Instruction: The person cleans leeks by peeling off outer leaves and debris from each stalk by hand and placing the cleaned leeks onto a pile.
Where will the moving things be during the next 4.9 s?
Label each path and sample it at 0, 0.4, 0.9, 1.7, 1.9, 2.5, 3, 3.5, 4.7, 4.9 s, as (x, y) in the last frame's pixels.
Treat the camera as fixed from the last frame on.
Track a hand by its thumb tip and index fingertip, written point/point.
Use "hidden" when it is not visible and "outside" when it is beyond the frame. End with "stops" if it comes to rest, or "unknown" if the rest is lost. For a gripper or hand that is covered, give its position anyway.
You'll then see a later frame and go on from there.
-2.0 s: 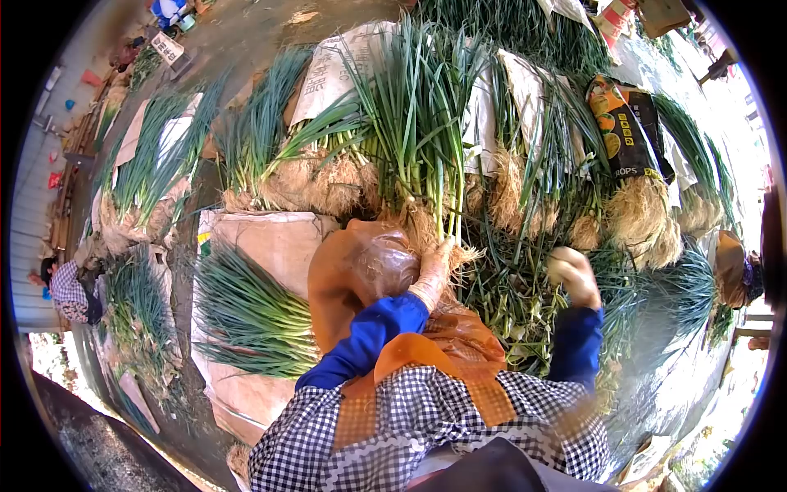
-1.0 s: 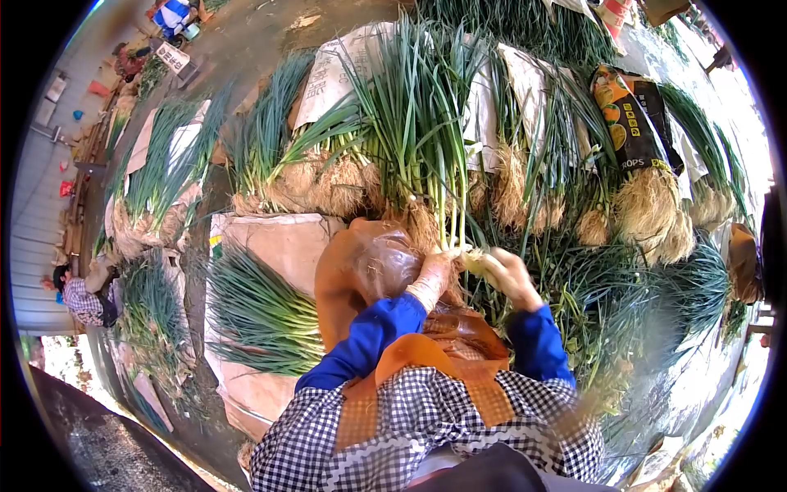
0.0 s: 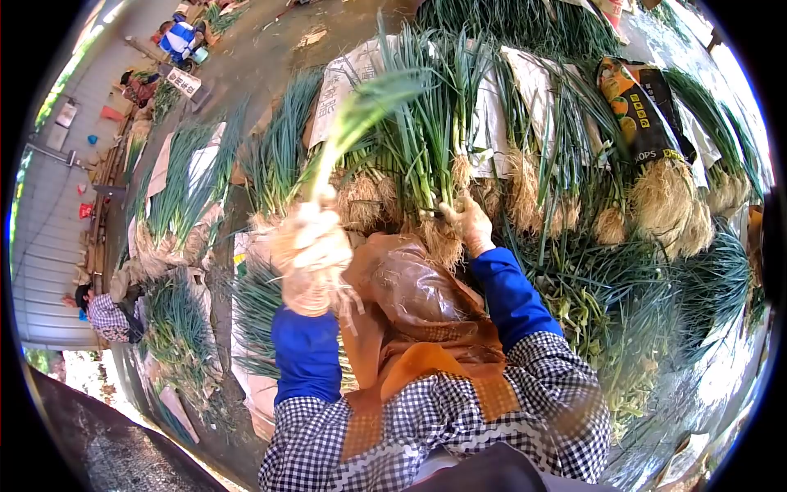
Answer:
bunch of leeks with roots: (338, 141) (352, 170) (408, 209) (403, 198) (404, 199) (406, 188) (408, 201) (418, 201) (421, 205) (425, 204)
single leek: (460, 141) (475, 161) (468, 186) (463, 178) (460, 183) (468, 174) (469, 181) (458, 191) (468, 190) (470, 192)
long green leek leaf: hidden hidden hidden hidden hidden hidden hidden (520, 212) (532, 227) (532, 227)
left hand: (304, 210)/(330, 188) (393, 229)/(395, 223) (472, 262)/(473, 261) (476, 258)/(475, 259) (474, 259)/(472, 259) (472, 256)/(470, 251) (463, 257)/(471, 252) (451, 254)/(455, 253) (461, 266)/(468, 251) (464, 267)/(470, 255)
right hand: (443, 206)/(460, 199) (482, 202)/(476, 205) (472, 195)/(468, 200) (468, 210)/(483, 214) (476, 254)/(487, 264) (448, 244)/(458, 238) (470, 215)/(464, 222) (536, 266)/(534, 282) (510, 298)/(510, 303) (491, 240)/(488, 231)

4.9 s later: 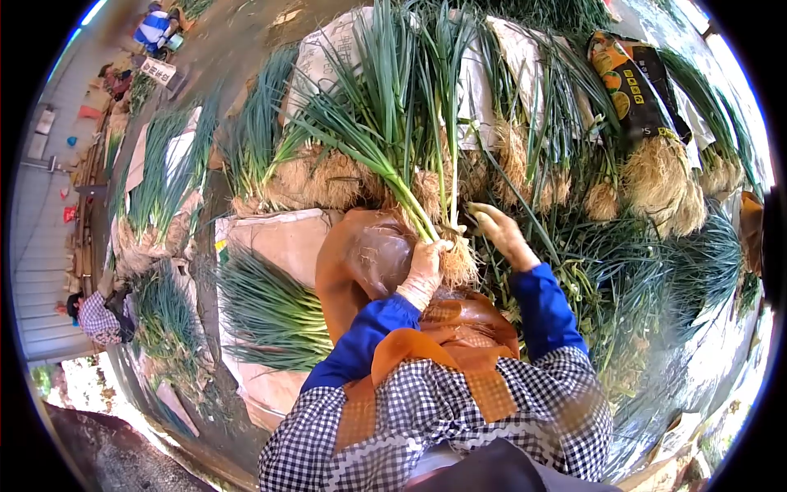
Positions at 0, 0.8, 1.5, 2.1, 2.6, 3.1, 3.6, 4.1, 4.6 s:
bunch of leeks with roots: (406, 180) (398, 167) (357, 138) (407, 165) (408, 163) (424, 168) stops
single leek: hidden hidden (444, 97) (454, 153) (458, 151) (465, 157) stops
left hand: (449, 246)/(455, 232) (429, 220)/(441, 223) (380, 195)/(387, 178) (458, 236)/(453, 227) (458, 234)/(453, 227) (457, 232)/(458, 227) (452, 229)/(450, 227) (456, 230)/(454, 225) (447, 228)/(450, 225)
right hand: (478, 217)/(474, 207) (454, 201)/(441, 201) (449, 130)/(453, 133) (467, 198)/(478, 211) (448, 187)/(447, 196) (528, 255)/(542, 255) (459, 220)/(465, 234) (464, 183)/(457, 182) (460, 215)/(457, 225)

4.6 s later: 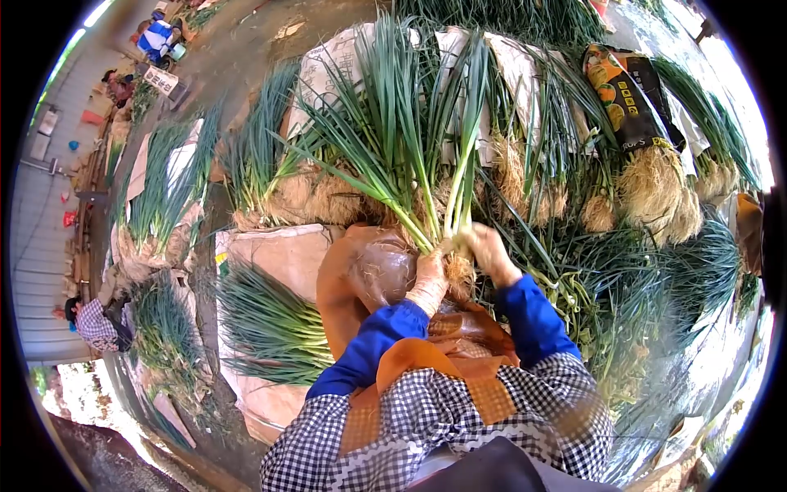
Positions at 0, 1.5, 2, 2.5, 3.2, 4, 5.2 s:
bunch of leeks with roots: (421, 184) (423, 168) (414, 169) (433, 180) (444, 185) (437, 191) (434, 191)
left hand: (447, 243)/(450, 240) (456, 248)/(442, 234) (462, 245)/(450, 231) (462, 246)/(454, 239) (459, 252)/(462, 252) (458, 259)/(464, 254) (462, 261)/(462, 252)
right hand: (460, 230)/(457, 240) (458, 236)/(459, 232) (467, 231)/(463, 225) (507, 289)/(513, 283) (471, 258)/(485, 263) (478, 214)/(460, 225) (490, 268)/(493, 277)

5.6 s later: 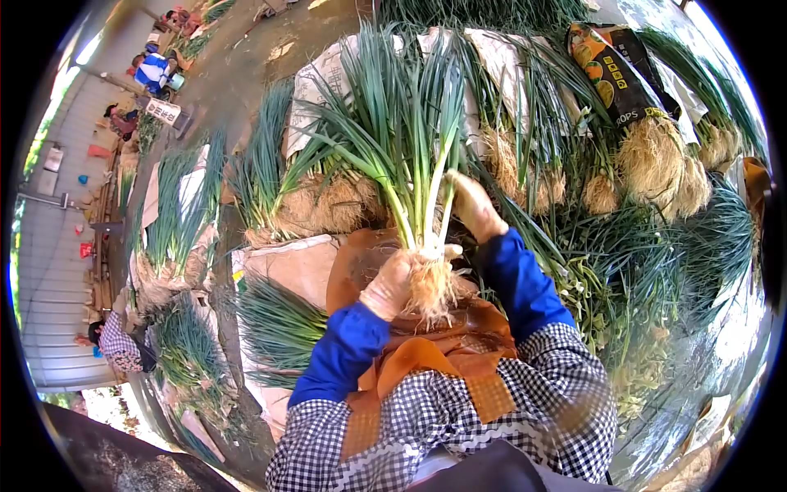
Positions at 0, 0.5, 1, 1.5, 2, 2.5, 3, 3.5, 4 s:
bunch of leeks with roots: (416, 184) (388, 222) (366, 231) (264, 164) (386, 205) stops
single leek: hidden hidden hidden (426, 144) (431, 174) (421, 182) (421, 179) (426, 188) (426, 189)
left hand: (430, 260)/(446, 249) (394, 311)/(401, 303) (353, 323)/(363, 308) (284, 212)/(293, 195) (444, 257)/(447, 243) (457, 261)/(455, 253) (458, 260)/(457, 252) (446, 257)/(450, 246) (438, 258)/(442, 247)
right hand: (463, 173)/(452, 175) (576, 164)/(578, 160) (473, 109)/(464, 109) (418, 197)/(427, 191) (470, 247)/(473, 243) (425, 197)/(441, 201) (425, 190)/(441, 190) (519, 223)/(527, 223) (513, 233)/(518, 237)

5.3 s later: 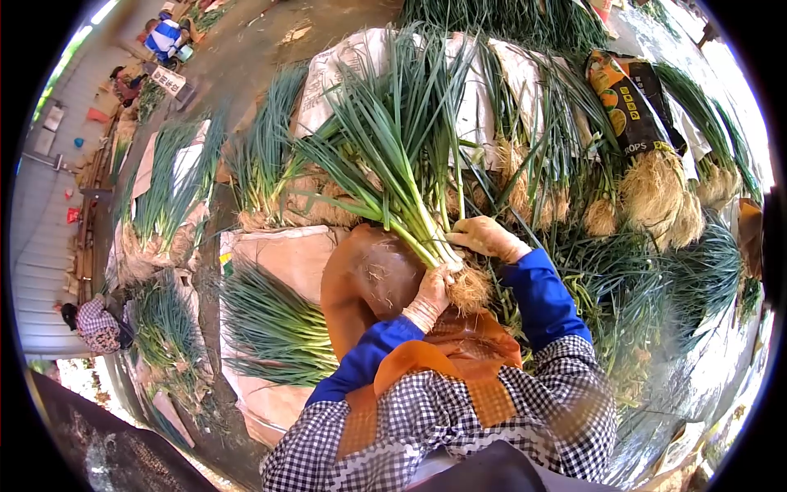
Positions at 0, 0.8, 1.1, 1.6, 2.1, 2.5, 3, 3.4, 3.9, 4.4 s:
bunch of leeks with roots: (408, 207) (409, 208) (410, 205) (401, 206) (409, 206) (405, 205) (401, 201) (398, 201) (391, 193) (383, 194)
left hand: (453, 265)/(457, 258) (453, 262)/(455, 257) (457, 266)/(460, 255) (443, 271)/(448, 255) (449, 271)/(456, 255) (436, 266)/(446, 252) (406, 266)/(419, 249) (401, 263)/(423, 254) (391, 255)/(406, 247) (386, 258)/(405, 254)
right hand: (451, 237)/(460, 236) (444, 248)/(453, 242) (580, 246)/(573, 253) (447, 239)/(455, 245) (440, 207)/(448, 211) (554, 250)/(552, 260) (438, 220)/(425, 224) (445, 220)/(436, 228) (461, 252)/(464, 262) (418, 251)/(414, 268)

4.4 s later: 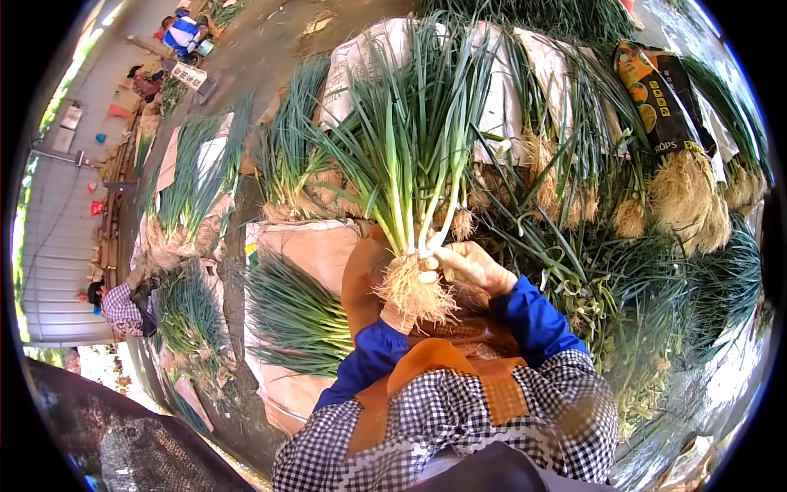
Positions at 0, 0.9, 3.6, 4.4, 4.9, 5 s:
bunch of leeks with roots: (406, 191) (367, 199) (405, 207) stops
single leek: hidden (467, 155) (495, 178) (494, 175) (489, 175) (487, 176)
left hand: (408, 257)/(428, 252) (339, 273)/(378, 255) (469, 248)/(475, 241) (468, 259)/(481, 248) stops
right hand: (440, 252)/(436, 268) (481, 161)/(479, 163) (575, 250)/(586, 247) (507, 200)/(483, 211) (477, 201)/(462, 198) (483, 217)/(465, 215)

